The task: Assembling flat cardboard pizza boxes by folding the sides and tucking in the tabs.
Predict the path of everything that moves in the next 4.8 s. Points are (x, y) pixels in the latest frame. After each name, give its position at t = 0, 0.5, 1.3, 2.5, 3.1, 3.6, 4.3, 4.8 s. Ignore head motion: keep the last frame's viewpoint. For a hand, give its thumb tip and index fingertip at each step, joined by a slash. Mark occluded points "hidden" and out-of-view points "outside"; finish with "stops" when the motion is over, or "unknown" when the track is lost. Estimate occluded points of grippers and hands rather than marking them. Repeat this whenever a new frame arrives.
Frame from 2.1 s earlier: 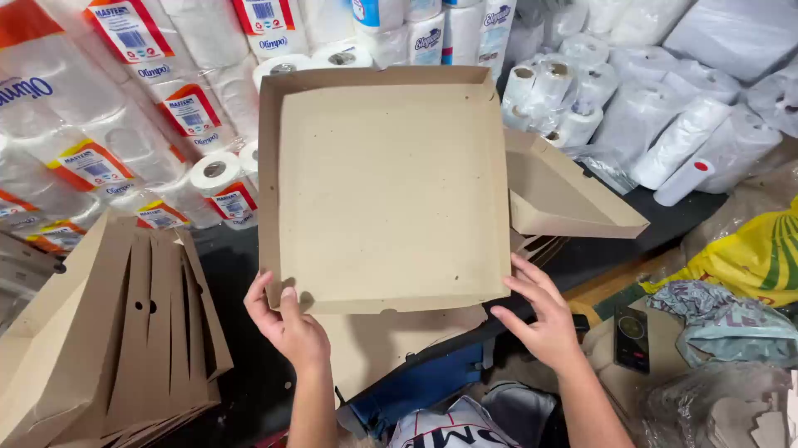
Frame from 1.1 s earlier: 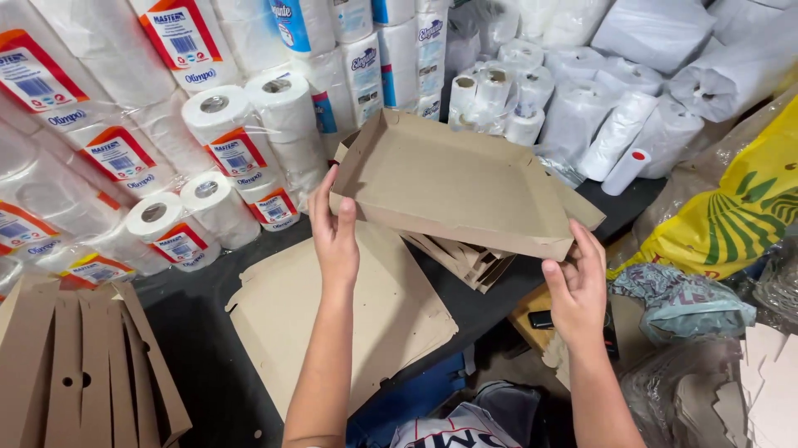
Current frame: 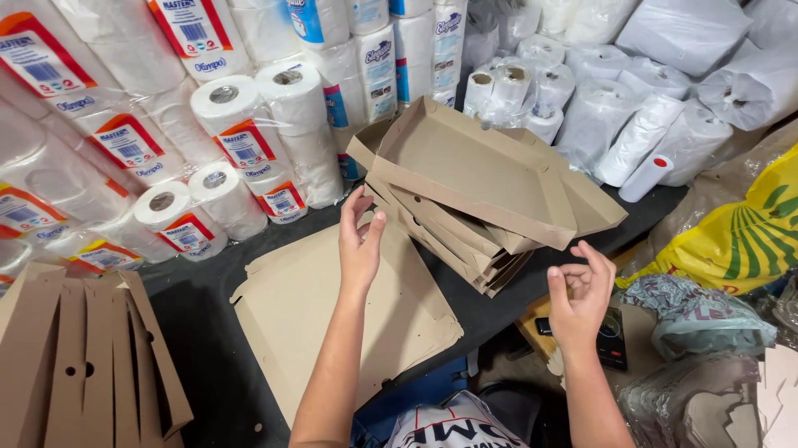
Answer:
foldable cardboard pizza tray: (343, 314) (343, 314) (337, 320) (328, 336) (327, 338) (329, 329) stops
left hand: (381, 214)/(362, 188) (336, 297)/(322, 279) (276, 372)/(256, 367) (261, 398)/(196, 365) (260, 423)/(238, 384) (305, 384)/(283, 374) (428, 390)/(424, 366) (422, 358)/(421, 356)
right hand: (555, 270)/(585, 243) (428, 307)/(424, 290) (404, 305)/(414, 286) (399, 302)/(401, 263) (426, 333)/(400, 309) (427, 322)/(399, 310) (436, 364)/(432, 356) (422, 350)/(431, 349)

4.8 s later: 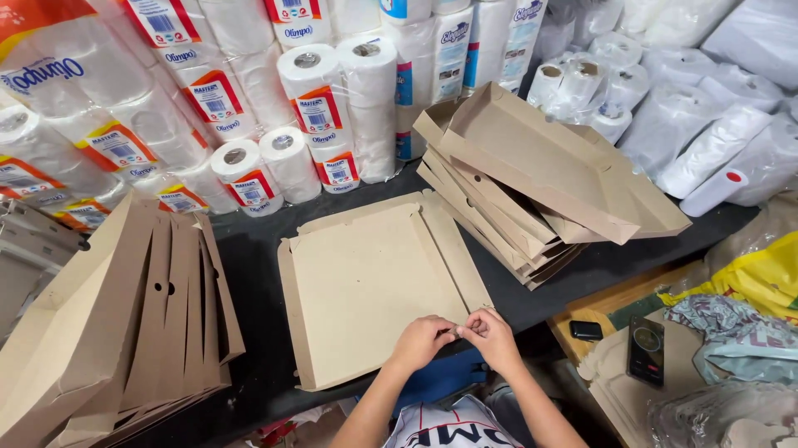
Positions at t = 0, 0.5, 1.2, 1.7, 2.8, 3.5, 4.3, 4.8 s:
foldable cardboard pizza tray: (372, 291) (371, 290) (369, 290) (371, 281) (366, 284) (366, 278) stops
left hand: (457, 336)/(457, 334) (443, 345)/(450, 338) (441, 341)/(445, 332) (389, 368)/(392, 354) (409, 394)/(413, 365) (417, 347)/(420, 347) (418, 345)/(417, 345) (414, 344)/(417, 341)
right hand: (458, 329)/(467, 330) (449, 336)/(449, 338) (453, 324)/(453, 316) (467, 297)/(464, 294) (444, 329)/(437, 329) (427, 351)/(433, 347) (425, 346)/(427, 337) (420, 342)/(417, 335)

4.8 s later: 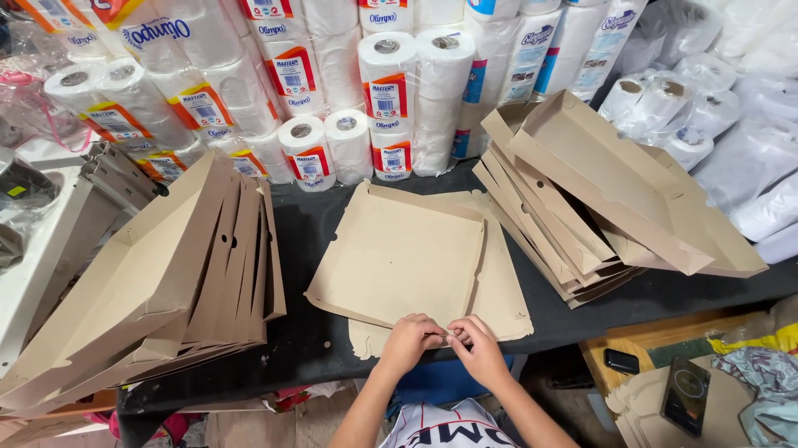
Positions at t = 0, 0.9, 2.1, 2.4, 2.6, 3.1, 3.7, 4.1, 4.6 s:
left hand: (443, 338)/(446, 335) (394, 330)/(397, 324) (443, 378)/(442, 353) (431, 351)/(433, 345) (432, 356)/(436, 343) (439, 336)/(439, 337) (438, 334)/(439, 336) (441, 341)/(440, 339) (427, 334)/(430, 330)
right hand: (449, 337)/(448, 330) (490, 304)/(486, 302) (474, 325)/(467, 328) (474, 318)/(467, 316) (468, 330)/(459, 317) (452, 344)/(455, 345) (459, 350)/(462, 353) (446, 339)/(450, 344) (448, 335)/(446, 328)

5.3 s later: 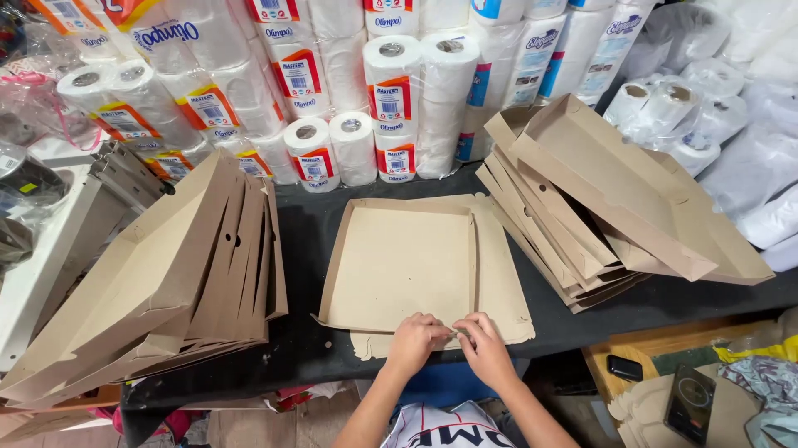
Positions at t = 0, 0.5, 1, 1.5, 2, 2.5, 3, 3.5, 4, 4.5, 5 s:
foldable cardboard pizza tray: (404, 268) (409, 267) (402, 262) (405, 263) (410, 263) (408, 259) (406, 259) (406, 258) (408, 261) (412, 263) (401, 245)
left hand: (439, 335)/(451, 334) (412, 331)/(415, 329) (407, 328)/(409, 327) (445, 348)/(439, 338) (440, 349)/(445, 347) (441, 333)/(446, 334) (441, 330)/(446, 332) (440, 331)/(445, 334) (436, 328)/(438, 328) (366, 315)/(353, 300) (343, 327)/(321, 315)
right hand: (459, 334)/(453, 328) (482, 318)/(476, 318) (461, 327)/(455, 308) (456, 328)/(449, 324) (474, 314)/(469, 299) (447, 341)/(456, 339) (455, 336)/(457, 340) (442, 334)/(448, 333) (464, 325)/(465, 332) (483, 311)/(489, 294) (485, 301)/(487, 283)

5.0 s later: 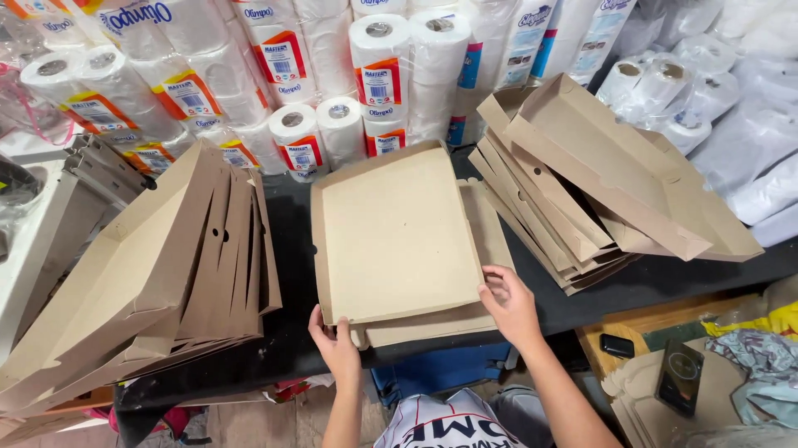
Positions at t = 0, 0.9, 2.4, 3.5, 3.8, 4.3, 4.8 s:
folded cardboard pizza tray: (607, 164) (607, 164) (607, 164) (607, 164) (607, 164) (639, 159) (613, 185)
foldable cardboard pizza tray: (395, 234) (523, 151) (629, 137) (643, 139) (646, 129) (652, 96) (621, 152)
folded cardboard pizza tray: (713, 224) (713, 224) (713, 224) (708, 225) (708, 222) (644, 219) (611, 218)
left hand: (340, 319)/(317, 307) (418, 248)/(385, 202) (570, 150)/(553, 102) (570, 170)/(630, 113) (607, 132)/(622, 126) (553, 118)/(578, 96) (531, 147)/(576, 110)
right hand: (481, 288)/(483, 270) (620, 283)/(679, 245) (637, 264)/(655, 234) (675, 253)/(675, 252) (687, 255)/(689, 253) (671, 245)/(669, 240) (634, 246)/(636, 236)

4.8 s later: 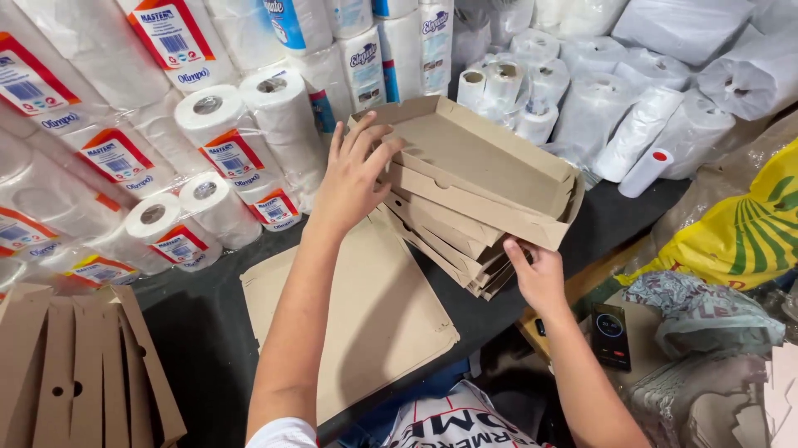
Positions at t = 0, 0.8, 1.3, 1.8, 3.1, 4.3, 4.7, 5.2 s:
folded cardboard pizza tray: (466, 199) (439, 185) stops
foldable cardboard pizza tray: (471, 162) (462, 158) (456, 151) stops
folded cardboard pizza tray: (480, 228) (449, 212) stops
left hand: (383, 184)/(402, 144) (363, 188)/(372, 134) (310, 304)/(291, 278) (298, 357)/(268, 342) (265, 333)/(258, 342) (262, 322)/(249, 338) (252, 317)/(251, 333) (254, 307)/(248, 324)
right hand: (510, 246)/(510, 235) (512, 271)/(524, 257) (430, 314)/(432, 298) (399, 290)/(406, 264) (398, 282)/(403, 263) (395, 285)/(403, 265) (392, 280)/(404, 259) (393, 275)/(404, 254)

